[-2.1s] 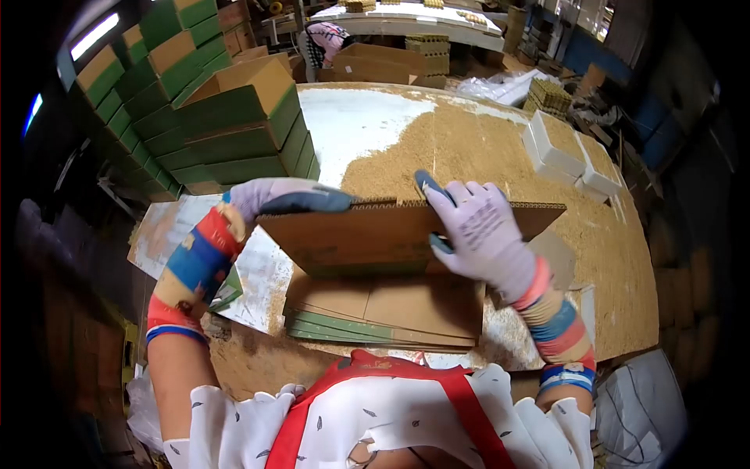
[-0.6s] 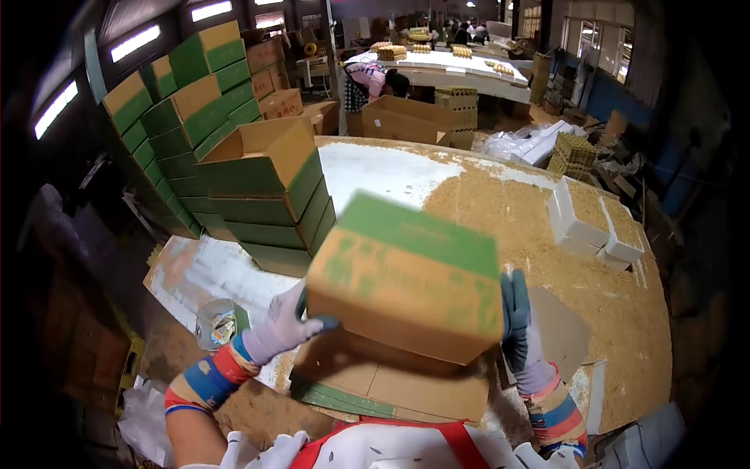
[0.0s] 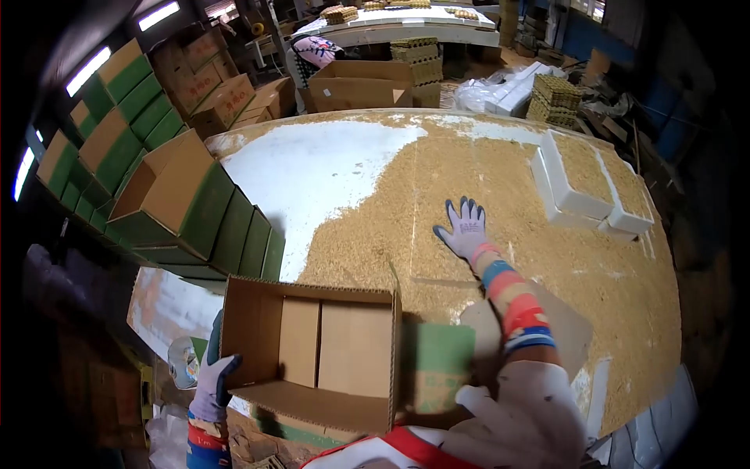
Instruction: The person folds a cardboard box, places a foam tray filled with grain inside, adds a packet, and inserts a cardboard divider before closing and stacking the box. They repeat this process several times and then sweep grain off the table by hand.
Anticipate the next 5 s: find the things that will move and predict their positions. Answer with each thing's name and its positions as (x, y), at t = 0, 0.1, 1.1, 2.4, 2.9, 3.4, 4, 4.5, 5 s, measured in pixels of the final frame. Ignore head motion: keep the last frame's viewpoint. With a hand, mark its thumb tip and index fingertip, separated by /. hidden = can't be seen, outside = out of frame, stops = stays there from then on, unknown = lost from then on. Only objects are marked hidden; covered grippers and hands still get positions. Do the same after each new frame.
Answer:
green and brown cardboard box: (311, 352) (308, 361) (341, 332) (375, 334) (363, 321) (352, 330) (372, 339) (334, 215) (152, 176)
white foam tray of grain: (451, 252) (447, 252) (420, 150) (348, 345) (348, 345) (344, 350) hidden hidden hidden
small colorful packet: hidden hidden hidden hidden (166, 334) (373, 356) hidden hidden hidden
cardboard divider sheet: (551, 328) (551, 328) (551, 328) hidden (526, 322) (555, 237) (382, 328) (431, 184) hidden
left hand: (234, 364)/(225, 325) (232, 367)/(225, 336) (240, 358)/(236, 317) (184, 352)/(176, 339) (165, 333)/(166, 331) (255, 346)/(278, 328) (267, 335)/(295, 330) (159, 261)/(180, 232) (139, 239)/(133, 232)
right hand: (437, 229)/(450, 201) (412, 231)/(424, 202) (460, 117)/(445, 121) (380, 403)/(385, 367) (489, 386)/(536, 335) (562, 330)/(564, 311) (459, 374)/(449, 350) (366, 265)/(356, 250) (170, 182)/(184, 167)

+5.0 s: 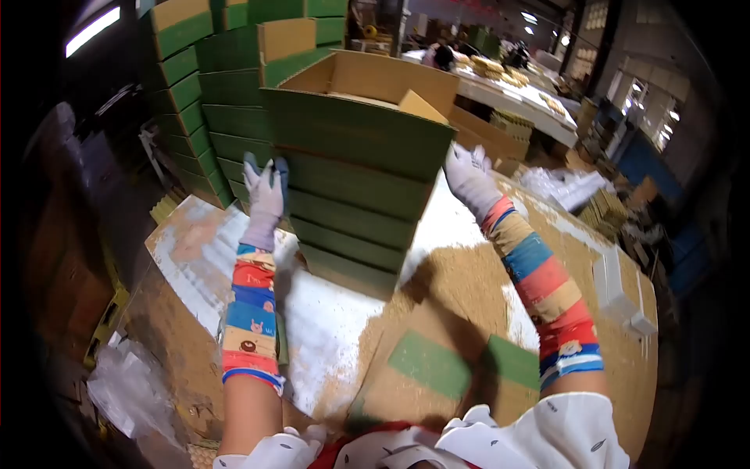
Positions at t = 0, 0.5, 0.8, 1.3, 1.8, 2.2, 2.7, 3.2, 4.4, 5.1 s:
green and brown cardboard box: (451, 369) (492, 408) (538, 402) (525, 396) (522, 389) (510, 361) (505, 365) (491, 365) (496, 373) (486, 391)
white foam tray of grain: (553, 256) (553, 256) (553, 256) (553, 256) (553, 256) (553, 256) (553, 256) (553, 256) (526, 299) (554, 385)
left hand: (277, 174)/(267, 160) (461, 438)/(486, 392) (528, 415)/(528, 388) (522, 393)/(525, 378) (497, 436)/(508, 400) (484, 362)/(473, 326) (483, 341)/(454, 338) (465, 351)/(465, 309) (455, 358)/(470, 318) (476, 329)/(469, 318)
right hand: (441, 158)/(444, 151) (482, 468)/(485, 448) (554, 420)/(577, 398) (549, 455)/(556, 410) (566, 424)/(568, 381) (573, 367)/(587, 331) (574, 392)/(558, 371) (575, 353)/(563, 337) (545, 294)/(550, 284) (587, 354)/(566, 331)

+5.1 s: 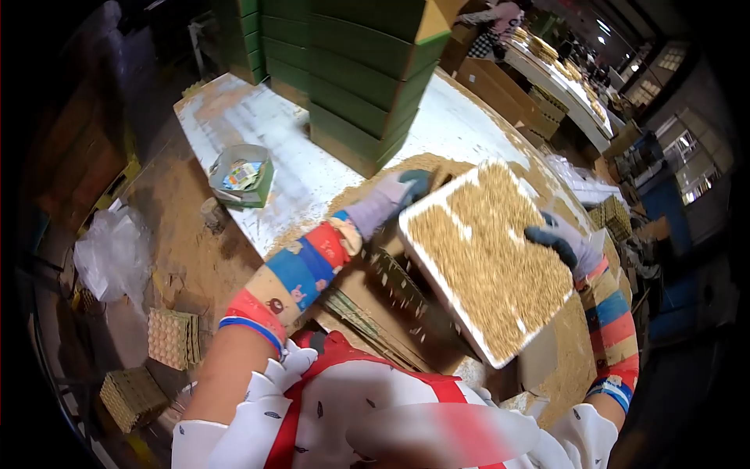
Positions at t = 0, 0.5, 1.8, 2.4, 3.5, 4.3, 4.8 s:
green and brown cardboard box: (428, 276) (459, 271) (454, 268) (454, 268) (521, 189) outside outside
green and brown cardboard box: (369, 307) (369, 307) (369, 307) (369, 307) (369, 307) (408, 286) (463, 259)
white foam tray of grain: (490, 260) (475, 267) (459, 281) (459, 281) hidden hidden hidden
small colorful packet: hidden hidden (342, 135) (475, 250) hidden hidden hidden
cardboard divider sheet: hidden hidden (525, 336) (576, 229) (535, 244) hidden hidden
left hand: (427, 183)/(426, 180) (443, 189)/(443, 190) (335, 128)/(342, 124) (467, 249)/(477, 238) (475, 116)/(476, 119) (356, 114)/(362, 77) (439, 208)/(444, 211)
right hand: (530, 230)/(514, 212) (478, 250)/(479, 233) (509, 355)/(526, 342) (575, 296)/(593, 277) (553, 261)/(539, 245) (396, 326)/(400, 301) (480, 290)/(511, 264)

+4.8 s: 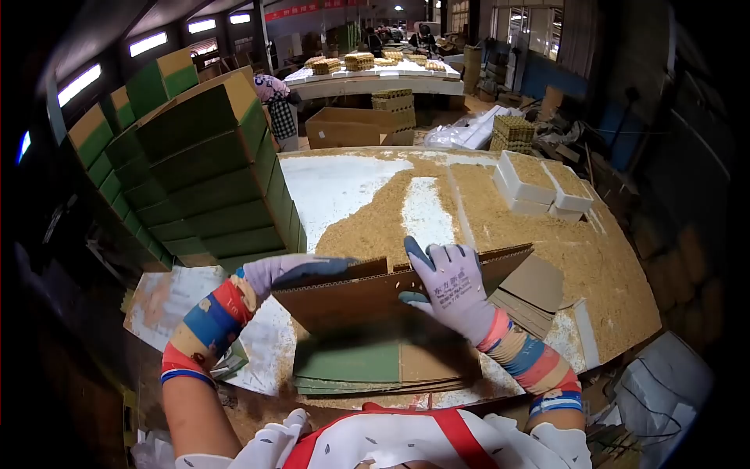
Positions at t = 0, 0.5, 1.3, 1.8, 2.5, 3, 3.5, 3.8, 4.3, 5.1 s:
green and brown cardboard box: (393, 287) (392, 291) (389, 278) (377, 292) (387, 289) (384, 305) (359, 303) (384, 289) (391, 287) (391, 287)
white foam tray of grain: (527, 176) (527, 176) (527, 176) (530, 172) (490, 188) (383, 272) (389, 291) stops
small colorful packet: hidden hidden hidden hidden hidden hidden hidden hidden (208, 267) (381, 275)
cardboard divider sheet: (531, 284) (531, 284) (531, 284) (531, 284) (531, 284) hidden hidden hidden (520, 276) (511, 214)
left hand: (340, 273)/(352, 269) (328, 281)/(328, 266) (330, 331)/(336, 302) (328, 277)/(317, 251) (339, 270)/(324, 239) (320, 264)/(320, 257) (296, 271)/(300, 267) (216, 346)/(210, 344) (211, 285)/(208, 278) (382, 282)/(364, 248)
right hand: (417, 298)/(420, 264) (434, 320)/(426, 285) (445, 316)/(449, 274) (494, 172)/(505, 165) (504, 219)/(506, 177) (414, 319)/(391, 275) (391, 328)/(377, 317) (398, 313)/(402, 269) (500, 283)/(522, 259) (529, 225)/(530, 210)

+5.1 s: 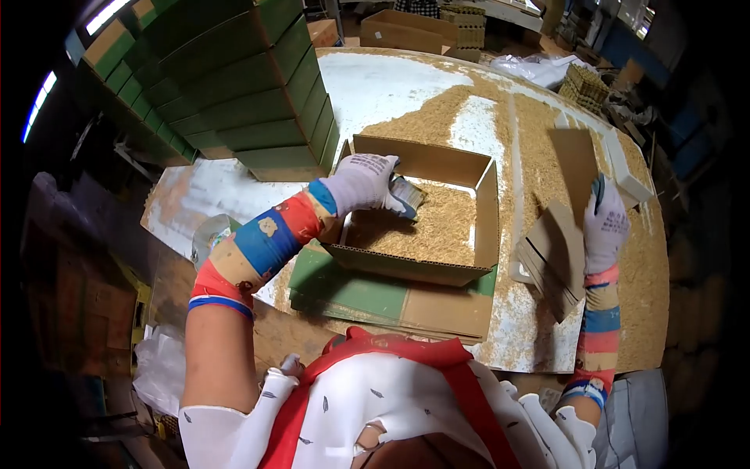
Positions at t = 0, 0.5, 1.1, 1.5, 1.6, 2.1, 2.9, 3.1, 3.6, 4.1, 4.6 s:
green and brown cardboard box: (416, 213) (416, 213) (434, 198) outside outside outside outside stops
green and brown cardboard box: (393, 299) (393, 299) (393, 299) (393, 299) (393, 299) (409, 272) (404, 207) (414, 202) (401, 228) (402, 201) (390, 121)
cardboard divider sheet: (577, 170) (400, 213) (439, 210) hidden hidden hidden hidden hidden hidden hidden hidden
left hand: (406, 204)/(394, 158) (221, 216)/(211, 202) (381, 196)/(366, 165) (137, 36)/(131, 30) (154, 44)/(159, 39) (228, 144)/(217, 111) (352, 158)/(365, 160) (348, 159)/(360, 133) (347, 211)/(366, 155) (342, 300)/(361, 298) (238, 77)/(230, 40)
right hand: (594, 192)/(600, 176) (395, 248)/(390, 242) (487, 211)/(484, 201) outside outside (409, 310)/(410, 253) (420, 230)/(447, 170) (459, 279)/(466, 254) (419, 322)/(416, 257) (497, 147)/(511, 101) (419, 85)/(420, 65)

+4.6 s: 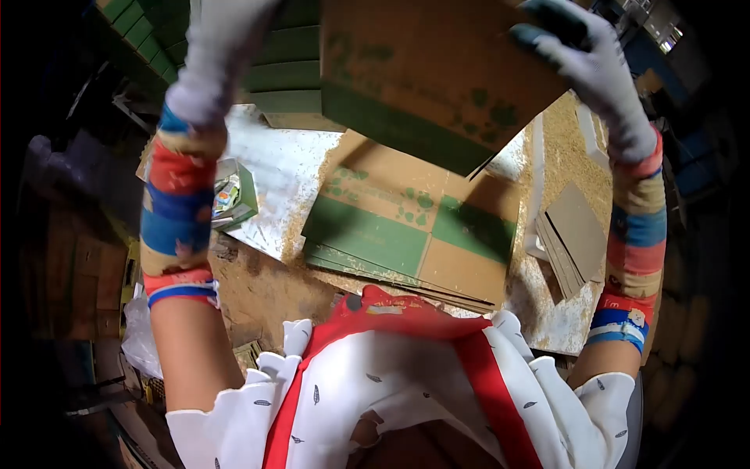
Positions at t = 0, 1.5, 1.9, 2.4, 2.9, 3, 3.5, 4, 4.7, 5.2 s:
green and brown cardboard box: (434, 76) (439, 156) (438, 178) (442, 184) (446, 178) (452, 175) (407, 195) (449, 173) (468, 180) (464, 177)
white foam tray of grain: (603, 138) (603, 138) (603, 138) (581, 131) (569, 131) (571, 122) (460, 128) (436, 173) (460, 189) (460, 189)
small colorful packet: hidden hidden hidden hidden hidden hidden hidden hidden (225, 177) (459, 155)
left hand: outside (339, 193)/(340, 171) (375, 138)/(368, 98) (382, 135)/(370, 100) (384, 136)/(370, 96) (392, 133)/(375, 95) (397, 111)/(397, 103) (396, 111)/(393, 107) (221, 165)/(217, 167) (413, 139)/(402, 91)
right hand: (527, 41)/(525, 24) (512, 212)/(518, 170) (573, 132)/(579, 129) (572, 155)/(576, 140) (543, 136)/(547, 111) (553, 133)/(561, 103) (494, 225)/(504, 139) (427, 223)/(412, 195) (561, 192)/(581, 168) (551, 254)/(565, 235)

